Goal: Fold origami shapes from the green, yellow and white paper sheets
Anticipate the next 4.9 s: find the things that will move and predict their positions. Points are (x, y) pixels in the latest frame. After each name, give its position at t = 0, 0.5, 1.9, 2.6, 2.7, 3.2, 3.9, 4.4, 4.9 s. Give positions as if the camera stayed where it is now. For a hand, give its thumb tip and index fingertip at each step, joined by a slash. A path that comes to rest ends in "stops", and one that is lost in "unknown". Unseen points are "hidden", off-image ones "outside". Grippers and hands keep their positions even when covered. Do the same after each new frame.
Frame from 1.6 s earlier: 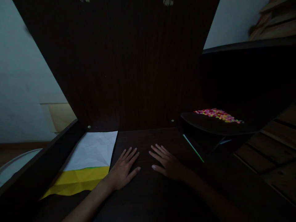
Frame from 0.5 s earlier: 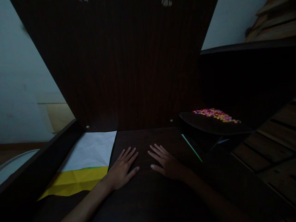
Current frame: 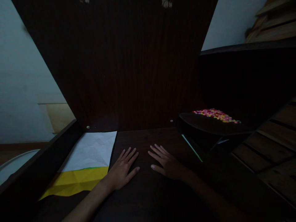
white paper sheet: (92, 149) (92, 149) (90, 148) (137, 152) (139, 153) (145, 155) (145, 154) (148, 153) (144, 160)

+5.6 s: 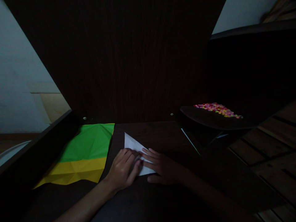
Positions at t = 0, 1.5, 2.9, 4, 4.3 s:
white paper sheet: (137, 157) (141, 159) (145, 162) (147, 160) (146, 160)
left hand: (138, 161)/(141, 158) (139, 162)/(138, 146) (140, 165)/(142, 148) (138, 163)/(136, 147) (138, 164)/(131, 145)
right hand: (148, 184)/(137, 163) (156, 159)/(147, 149) (142, 171)/(140, 150) (156, 152)/(156, 137) (160, 148)/(162, 134)

